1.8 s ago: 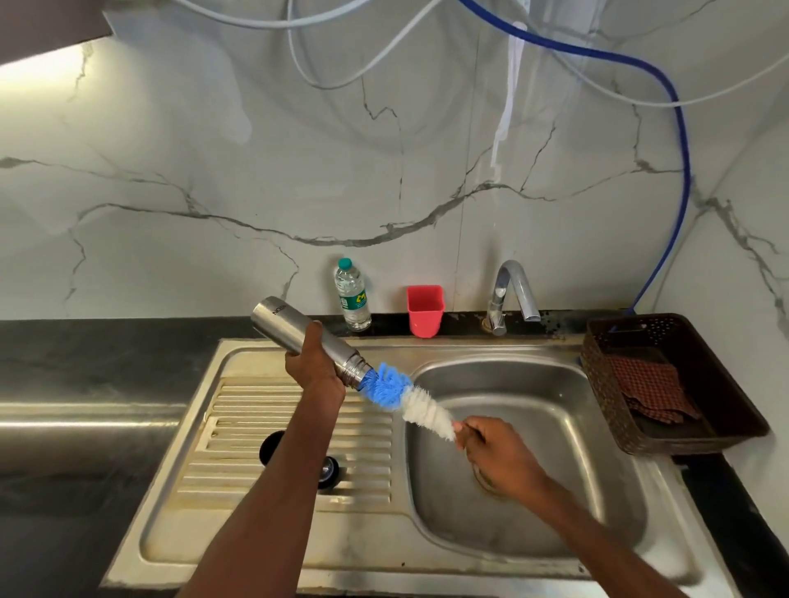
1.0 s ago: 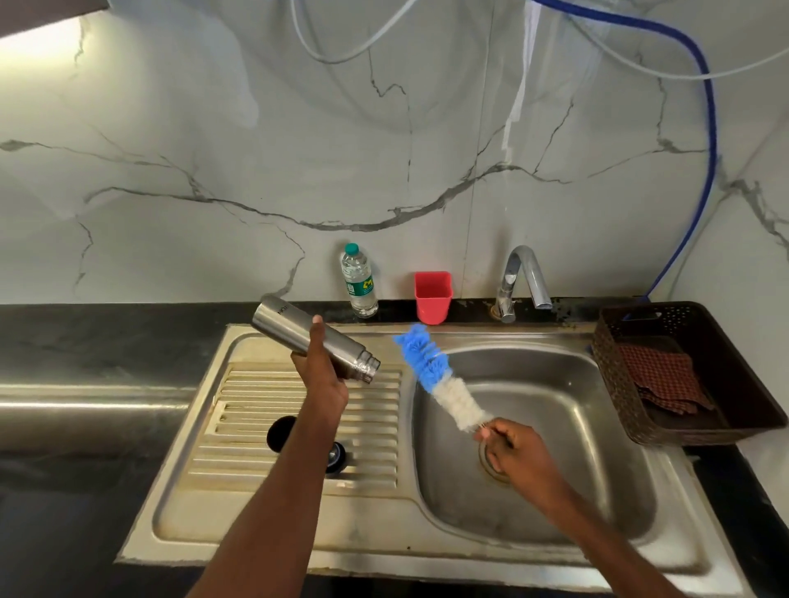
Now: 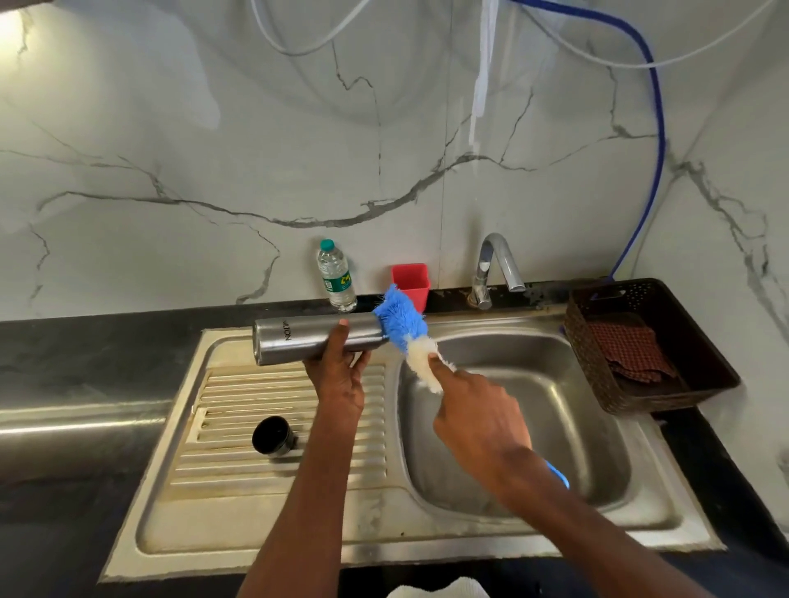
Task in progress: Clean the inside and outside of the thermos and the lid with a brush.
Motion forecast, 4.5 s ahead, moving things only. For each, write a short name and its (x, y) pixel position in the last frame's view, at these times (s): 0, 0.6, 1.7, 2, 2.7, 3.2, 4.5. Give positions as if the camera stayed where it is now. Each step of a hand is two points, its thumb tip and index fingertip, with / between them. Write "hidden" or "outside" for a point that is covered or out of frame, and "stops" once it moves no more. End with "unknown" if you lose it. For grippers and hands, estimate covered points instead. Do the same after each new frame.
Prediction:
stainless steel thermos: (324, 338) (333, 340) (331, 346) (352, 346) (324, 354) (319, 343) (335, 343)
blue and white bottle brush: (427, 364) (424, 365) (434, 371) (435, 350) (415, 366) (408, 366) (448, 330)
left hand: (351, 326)/(332, 323) (358, 327)/(337, 322) (360, 336)/(335, 338) (378, 344)/(354, 334) (345, 334)/(333, 340) (353, 331)/(322, 330) (361, 334)/(350, 328)
right hand: (448, 405)/(430, 354) (440, 389)/(425, 371) (461, 405)/(440, 354) (454, 376)/(442, 341) (431, 391)/(424, 378) (428, 391)/(420, 350) (480, 341)/(457, 321)

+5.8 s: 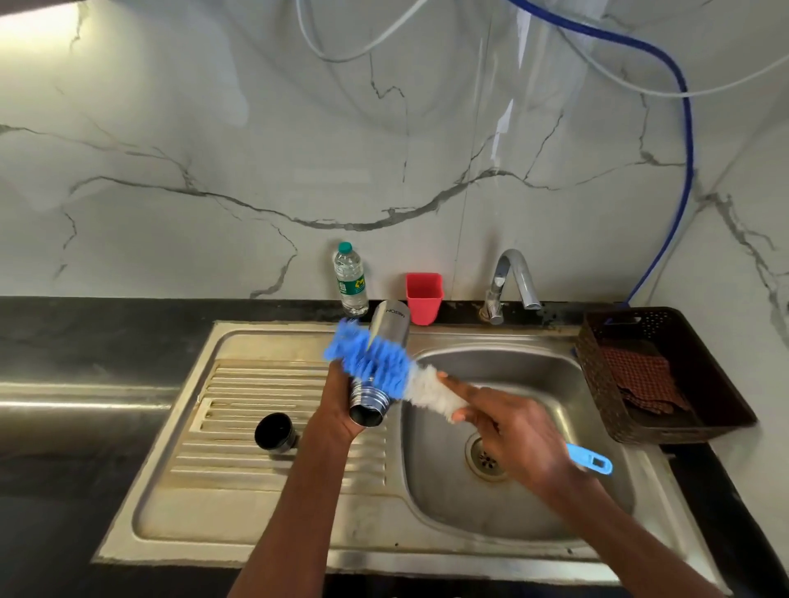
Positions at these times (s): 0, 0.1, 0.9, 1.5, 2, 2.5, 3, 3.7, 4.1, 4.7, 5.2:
stainless steel thermos: (381, 358) (383, 360) (384, 370) (392, 377) (392, 379) (386, 377) (389, 372) (394, 391) (384, 381) (378, 382) (388, 392)
blue and white bottle brush: (435, 392) (460, 366) (439, 388) (470, 361) (444, 411) (454, 388) (471, 354) (457, 356) (436, 396) (441, 387) (455, 354)
left hand: (367, 344)/(393, 351) (378, 343)/(413, 359) (386, 354)/(409, 358) (388, 349)/(423, 374) (376, 354)/(397, 357) (385, 357)/(402, 370) (392, 353)/(421, 373) (388, 371)/(413, 378) (376, 342)/(408, 367) (378, 347)/(404, 361) (384, 358)/(408, 376)
right hand: (455, 407)/(442, 370) (473, 383)/(471, 344) (457, 407)/(451, 367) (480, 377)/(481, 338) (469, 425)/(457, 387) (468, 402)/(466, 362) (481, 369)/(484, 334) (473, 372)/(466, 331) (452, 415)/(444, 365) (458, 402)/(455, 357) (464, 368)/(467, 330)

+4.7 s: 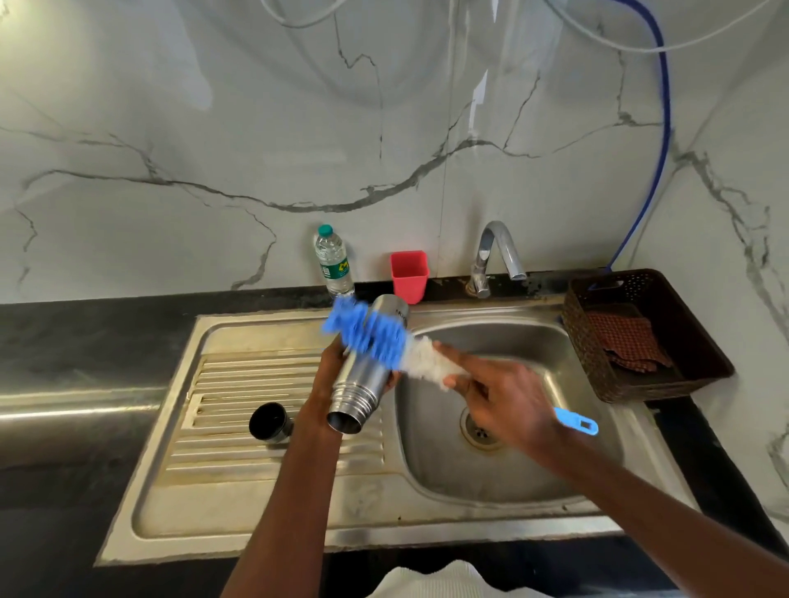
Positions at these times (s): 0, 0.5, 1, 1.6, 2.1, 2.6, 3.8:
stainless steel thermos: (369, 363) (380, 372) (376, 365) (356, 360) (364, 359) (353, 374) (345, 379)
blue and white bottle brush: (432, 363) (444, 329) (436, 333) (425, 370) (435, 349) (426, 354) (410, 363)
left hand: (366, 328)/(394, 340) (373, 338)/(398, 355) (368, 331)/(389, 347) (340, 335)/(359, 337) (366, 336)/(387, 347) (350, 349)/(379, 361) (348, 349)/(369, 360)
right hand: (450, 376)/(444, 332) (454, 342)/(454, 304) (449, 347)/(445, 304) (443, 381)/(432, 338) (442, 365)/(441, 321) (437, 369)/(432, 326) (418, 383)/(418, 340)

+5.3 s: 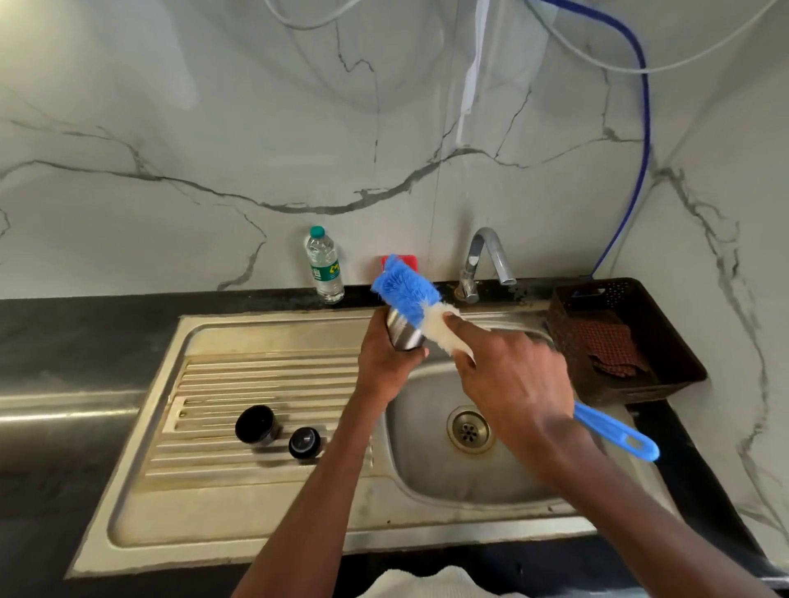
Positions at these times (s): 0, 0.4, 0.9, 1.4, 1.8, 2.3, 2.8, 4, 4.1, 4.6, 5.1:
stainless steel thermos: (402, 337) (403, 334) (406, 333) (394, 335) (396, 339) (400, 337) (402, 334) (389, 333) (378, 335) (276, 339) (219, 346)
blue and white bottle brush: (446, 329) (441, 321) (450, 308) (459, 323) (462, 315) (473, 331) (457, 320) (455, 342) (458, 344) (402, 382) (332, 394)
left hand: (427, 352)/(402, 311) (434, 348)/(406, 307) (430, 346)/(404, 306) (419, 347)/(391, 309) (419, 347)/(387, 306) (421, 342)/(387, 308) (422, 346)/(385, 318) (415, 340)/(370, 315) (408, 340)/(358, 318) (304, 334)/(241, 326) (246, 343)/(183, 332)
right hand: (459, 349)/(447, 302) (457, 340)/(442, 296) (466, 325)/(450, 284) (467, 337)/(461, 293) (460, 329)/(469, 294) (472, 347)/(478, 309) (490, 338)/(449, 297) (464, 359)/(461, 342) (471, 362)/(469, 345) (409, 390)/(411, 386) (339, 403)/(346, 396)

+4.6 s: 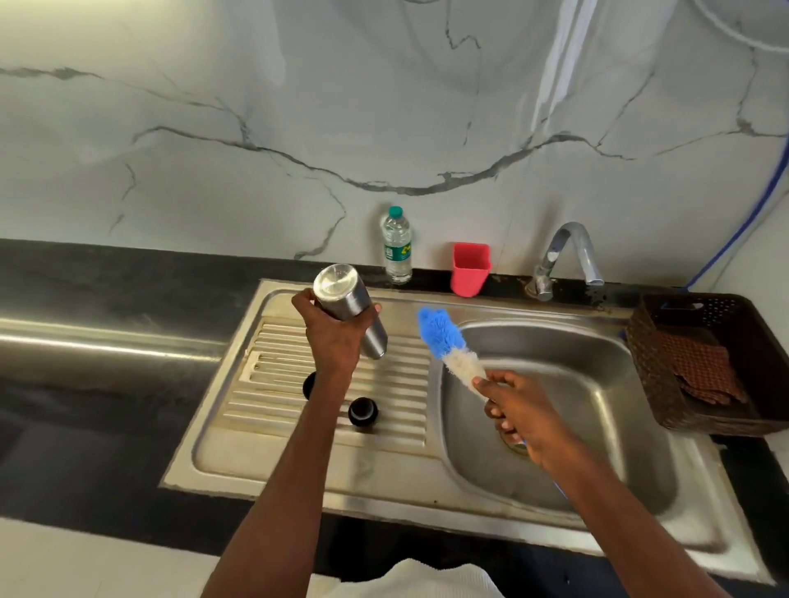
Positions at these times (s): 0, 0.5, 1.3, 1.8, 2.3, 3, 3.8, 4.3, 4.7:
stainless steel thermos: (351, 309) (299, 309) stops
blue and white bottle brush: (469, 370) (398, 370) (388, 362) (388, 363) (407, 375) (470, 349) (485, 342) (491, 340) (496, 345)
steel cup lid with black interior: (311, 386) (311, 386) (311, 386) (311, 386) (329, 384) (375, 318) (417, 304) (422, 300) (426, 315)
left hand: (378, 309)/(323, 293) (324, 310)/(271, 292) (326, 311)/(274, 290) (299, 315)/(256, 309) (346, 396)/(328, 371) (372, 293)/(377, 303) (411, 300)/(418, 295) (419, 294)/(423, 309) (417, 293)/(424, 313)
right hand: (476, 378)/(477, 375) (405, 380)/(411, 374) (394, 371)/(400, 365) (392, 373)/(400, 366) (403, 394)/(417, 372) (493, 360)/(480, 343) (493, 358)/(496, 341) (497, 360)/(500, 332) (507, 364)/(505, 332)

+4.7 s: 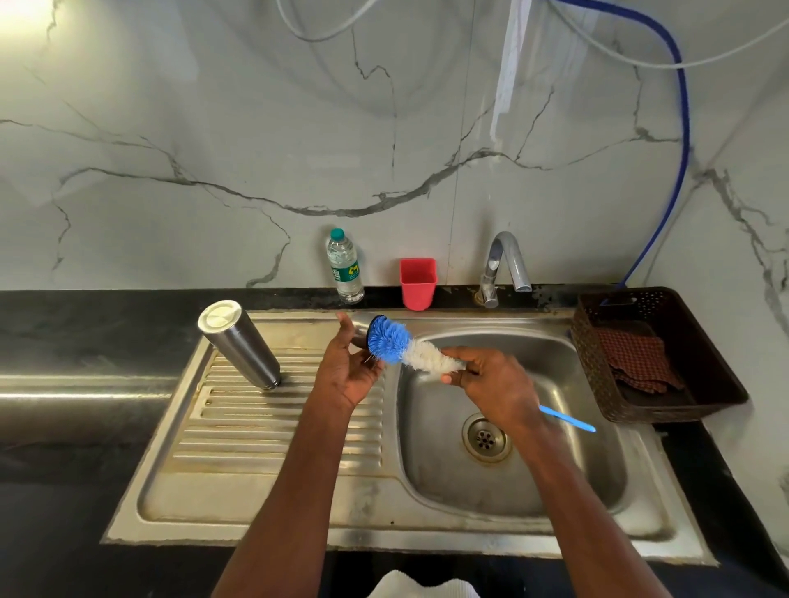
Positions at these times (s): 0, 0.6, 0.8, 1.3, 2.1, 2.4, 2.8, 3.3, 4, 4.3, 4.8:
blue and white bottle brush: (432, 359) (428, 361) (423, 362) (425, 362) (417, 373) (423, 367) (418, 358) (422, 363) (446, 363) (418, 345) (412, 341)
steel cup lid with black interior: (366, 334) (362, 333) (360, 337) (357, 338) (345, 342) (350, 336) (345, 334) (356, 331) (339, 349) (353, 353) (361, 351)
left hand: (353, 315)/(363, 333) (350, 327)/(358, 335) (351, 325)/(358, 342) (348, 339)/(353, 342) (324, 337)/(348, 347) (342, 337)/(353, 341) (327, 318)/(340, 340) (347, 312)/(374, 326) (339, 326)/(337, 339) (335, 327)/(358, 344) (353, 335)/(359, 350)
right hand: (443, 376)/(439, 345) (438, 381)/(435, 350) (435, 380)/(430, 348) (437, 384)/(430, 352) (430, 395)/(418, 361) (437, 385)/(433, 371) (432, 371)/(426, 365) (436, 368)/(434, 375) (453, 369)/(458, 372) (424, 359)/(426, 348) (416, 359)/(421, 340)

